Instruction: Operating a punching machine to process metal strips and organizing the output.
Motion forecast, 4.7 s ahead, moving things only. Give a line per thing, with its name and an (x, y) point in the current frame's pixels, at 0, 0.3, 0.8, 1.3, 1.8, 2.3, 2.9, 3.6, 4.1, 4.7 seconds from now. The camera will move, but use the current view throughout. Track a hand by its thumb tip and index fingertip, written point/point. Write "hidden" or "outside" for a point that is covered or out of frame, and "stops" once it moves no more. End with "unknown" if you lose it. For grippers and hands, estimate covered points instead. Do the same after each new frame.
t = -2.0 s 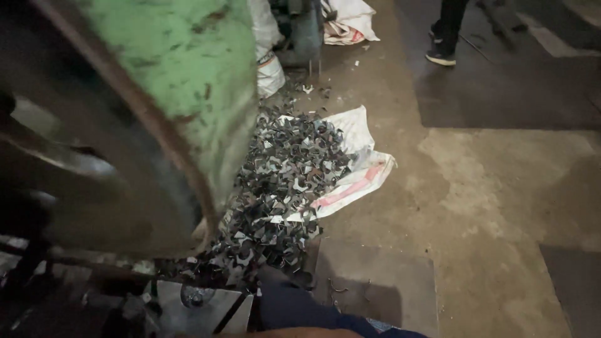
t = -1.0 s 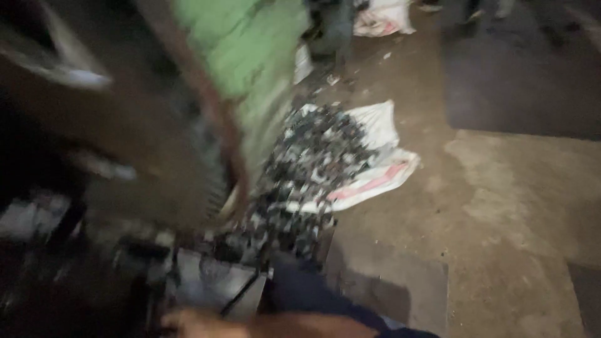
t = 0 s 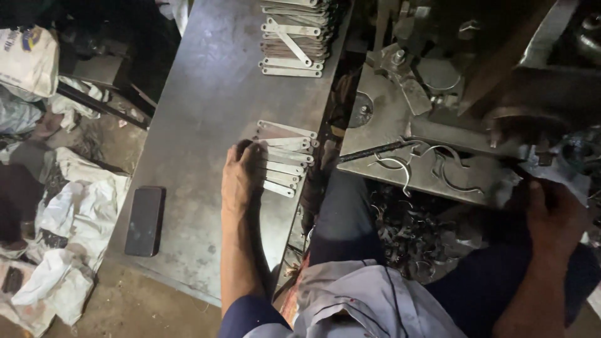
flat metal strip with end holes: (277, 189) (275, 179) (263, 163) (264, 158) (273, 154) (271, 162) (342, 167) hidden hidden hidden
flat metal strip with end holes: hidden hidden hidden (476, 114) (437, 159) (291, 109) hidden hidden hidden hidden
left hand: (263, 151)/(260, 142) (256, 163)/(259, 153) (249, 163)/(249, 151) (249, 164)/(248, 155) (250, 166)/(246, 153) (249, 172)/(247, 160) (316, 163)/(319, 155) (421, 108)/(427, 92) (416, 108)/(427, 91) (232, 158)/(230, 149)
right hand: (537, 194)/(541, 188) (543, 187)/(543, 182) (497, 173)/(504, 169) (466, 132)/(471, 133) (440, 180)/(439, 177) (337, 131)/(312, 114) (403, 196)/(403, 173) (507, 129)/(510, 131) (507, 124)/(515, 122) (534, 180)/(535, 178)

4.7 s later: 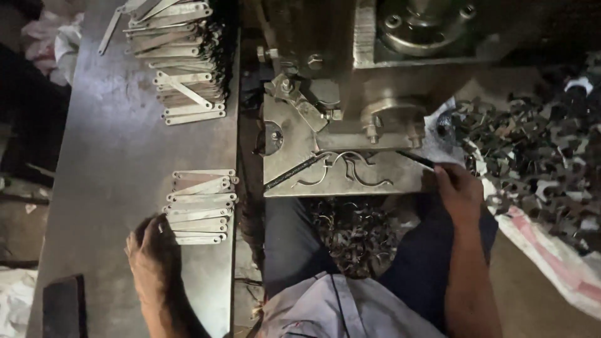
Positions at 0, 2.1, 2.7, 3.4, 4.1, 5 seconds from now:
flat metal strip with end holes: hidden hidden (204, 209) (355, 129) hidden (357, 175)
left hand: (163, 223)/(159, 214) (303, 168)/(308, 144) (181, 216)/(181, 209) (328, 122)/(329, 117) (306, 144)/(311, 130) (181, 190)/(182, 186)
right hand: (440, 167)/(441, 165) (467, 133)/(464, 129) (427, 180)/(430, 176) (393, 141)/(384, 144) (436, 137)/(437, 124) (418, 176)/(423, 169)

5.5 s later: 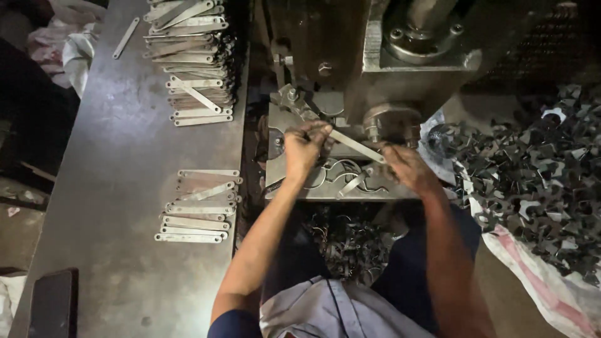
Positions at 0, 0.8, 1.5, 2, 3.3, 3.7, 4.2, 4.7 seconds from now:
flat metal strip with end holes: hidden hidden (207, 203) (348, 156) hidden hidden hidden hidden
left hand: (328, 131)/(329, 127) (263, 175)/(266, 162) (169, 211)/(176, 199) (321, 145)/(323, 140) (187, 203)/(190, 196) (182, 216)/(186, 206) (170, 224)/(173, 214) (170, 223)/(183, 213)
right hand: (385, 151)/(379, 149) (439, 174)/(444, 178) (415, 183)/(419, 178) (371, 159)/(371, 149) (423, 190)/(428, 186) (422, 191)/(424, 186) (418, 195)/(418, 187) (388, 170)/(389, 157)

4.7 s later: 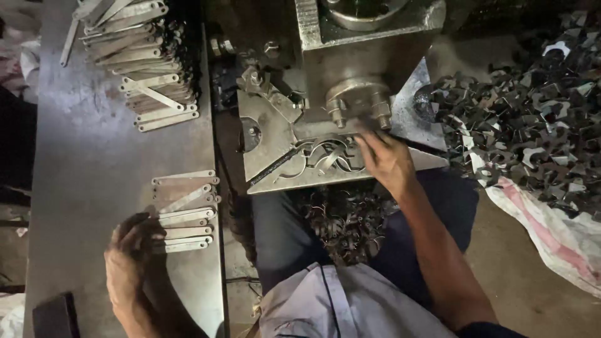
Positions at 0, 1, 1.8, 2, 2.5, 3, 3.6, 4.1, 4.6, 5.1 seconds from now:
flat metal strip with end holes: (180, 217) (283, 186) hidden hidden hidden hidden hidden hidden hidden hidden
flat metal strip with end holes: hidden hidden (188, 210) (188, 210) (188, 210) (191, 217) (334, 114) hidden hidden hidden
flat metal strip with end holes: hidden hidden hidden hidden hidden hidden (181, 214) (181, 214) (181, 214) (197, 188)
curved metal clamps: (343, 158) (330, 190) hidden hidden hidden hidden hidden hidden hidden hidden
left hand: (148, 233)/(158, 221) (255, 175)/(252, 165) (313, 117)/(311, 106) (317, 119)/(314, 106) (161, 208)/(166, 201) (154, 225)/(157, 213) (308, 108)/(306, 104) (307, 119)/(304, 109) (155, 221)/(152, 204) (205, 187)/(204, 178)
right hand: (359, 139)/(358, 126) (338, 180)/(330, 165) (397, 96)/(399, 88) (392, 99)/(410, 82) (424, 154)/(425, 154) (400, 160)/(402, 155) (374, 120)/(366, 123) (390, 105)/(407, 83) (410, 148)/(412, 143) (365, 143)/(366, 133)

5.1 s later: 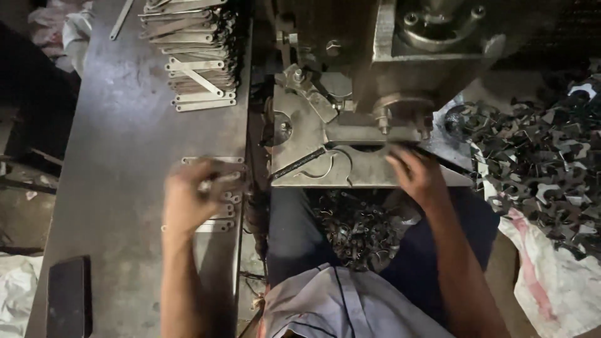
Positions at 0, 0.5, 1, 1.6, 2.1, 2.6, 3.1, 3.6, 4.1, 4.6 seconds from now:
flat metal strip with end holes: (221, 178) (380, 116) hidden hidden hidden hidden hidden hidden hidden hidden
flat metal strip with end holes: (206, 187) (206, 187) (206, 187) (210, 191) (270, 176) (385, 113) (351, 164) stops
rusty metal strip with end holes: hidden hidden hidden hidden hidden (208, 166) (208, 166) (218, 175) (204, 165) (364, 125)
left hand: (228, 178)/(229, 169) (337, 114)/(343, 105) (332, 135)/(340, 117) (183, 199)/(180, 191) (264, 165)/(266, 153) (340, 109)/(344, 101) (331, 129)/(334, 112) (199, 173)/(199, 164) (185, 164)/(185, 156) (338, 113)/(338, 106)
right hand: (389, 159)/(391, 150) (407, 130)/(404, 127) (436, 125)/(445, 115) (421, 173)/(426, 168) (392, 163)/(392, 152) (409, 128)/(405, 130) (428, 112)/(443, 97) (426, 166)/(433, 162) (404, 169)/(405, 161) (394, 135)/(389, 133)

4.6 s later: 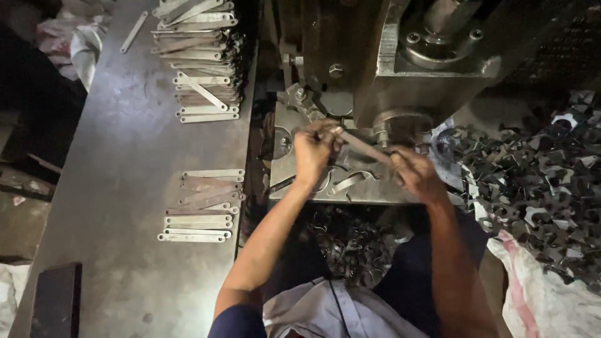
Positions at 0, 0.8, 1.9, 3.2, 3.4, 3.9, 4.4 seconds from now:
rusty metal strip with end holes: (208, 185) hidden (351, 153) hidden hidden hidden hidden
rusty metal strip with end holes: hidden hidden (212, 190) (212, 190) (212, 190) (214, 195) (209, 168)
left hand: (341, 135)/(340, 128) (246, 176)/(247, 158) (331, 143)/(328, 133) (354, 135)/(355, 121) (338, 141)/(344, 122) (192, 182)/(189, 171) (192, 175)/(194, 163)
right hand: (393, 159)/(388, 157) (436, 188)/(441, 186) (384, 160)/(377, 153) (417, 132)/(437, 128) (423, 131)/(440, 122) (422, 188)/(425, 184) (407, 191)/(410, 184)

